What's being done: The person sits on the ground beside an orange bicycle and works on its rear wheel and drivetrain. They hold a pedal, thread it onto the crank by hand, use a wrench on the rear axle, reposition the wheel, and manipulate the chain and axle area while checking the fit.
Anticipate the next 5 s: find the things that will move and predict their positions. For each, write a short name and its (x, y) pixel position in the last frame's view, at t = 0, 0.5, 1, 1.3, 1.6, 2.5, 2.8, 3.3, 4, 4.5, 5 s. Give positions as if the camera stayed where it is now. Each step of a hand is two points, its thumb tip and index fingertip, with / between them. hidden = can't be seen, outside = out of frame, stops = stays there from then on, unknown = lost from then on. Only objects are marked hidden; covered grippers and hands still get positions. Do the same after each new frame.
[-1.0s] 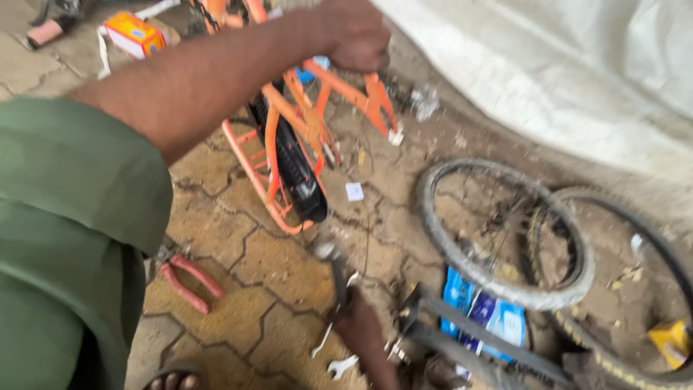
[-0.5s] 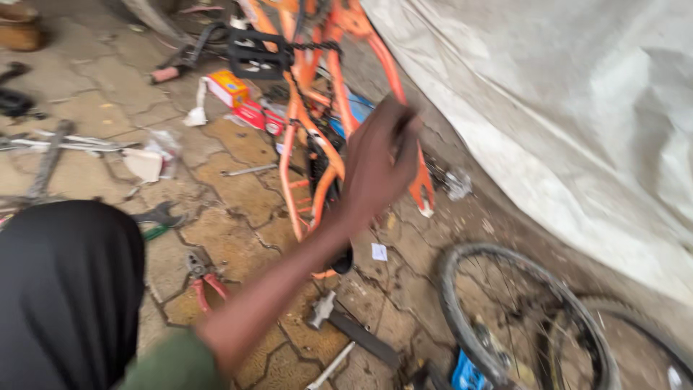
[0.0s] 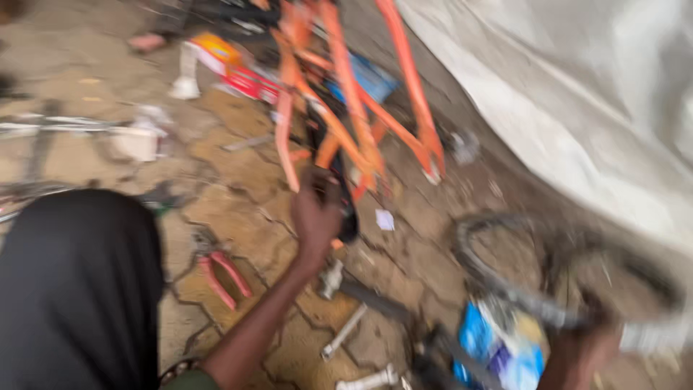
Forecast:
spoked bicycle wheel with plastic-wrapped tire: (565, 276) (558, 299) (512, 251) (453, 198) (439, 170) outside outside outside outside (460, 163) (687, 245)
bicycle chain: outside outside outside outside outside outside outside outside (386, 56) (374, 99) (379, 147)
black pedal and crank: (227, 15) (227, 15) (227, 15) (246, 12) (260, 24) outside outside outside outside hidden hidden
left hand: (332, 178)/(327, 179) (346, 210)/(343, 209) (279, 44)/(258, 22) (283, 24)/(271, 11) outside outside outside outside (339, 72)/(343, 66) (467, 245)/(442, 185) (439, 273)/(421, 218)
right hand: (596, 296)/(595, 295) (668, 320)/outside (564, 268)/(599, 237) (418, 230)/(468, 204) (404, 215)/(466, 187) outside outside outside (463, 154)/(463, 152) (422, 281)/(472, 247) outside

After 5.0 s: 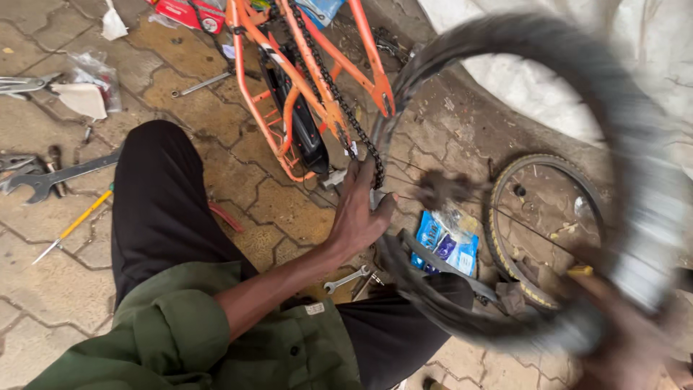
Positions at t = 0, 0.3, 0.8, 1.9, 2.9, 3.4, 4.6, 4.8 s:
spoked bicycle wheel with plastic-wrapped tire: (514, 184) (584, 217) (512, 151) (408, 109) (414, 96) (410, 97) (396, 109) (395, 110)
bicycle chain: (336, 95) (349, 89) (328, 89) (350, 91) (349, 74) (351, 82) (333, 86) (333, 86)
left hand: (391, 196)/(376, 154) (398, 187)/(385, 152) (383, 191)/(368, 173) (412, 196)/(389, 156) (404, 181)/(389, 155) (385, 193)/(374, 171) (354, 155)/(350, 152) (352, 158)/(345, 152)
right hand: (579, 260)/(604, 242) (618, 283)/(638, 261) (619, 186)/(612, 143) (516, 113)/(515, 62) (519, 111)/(516, 60) (514, 108)/(517, 56) (489, 126)/(483, 72) (486, 125)/(481, 72)

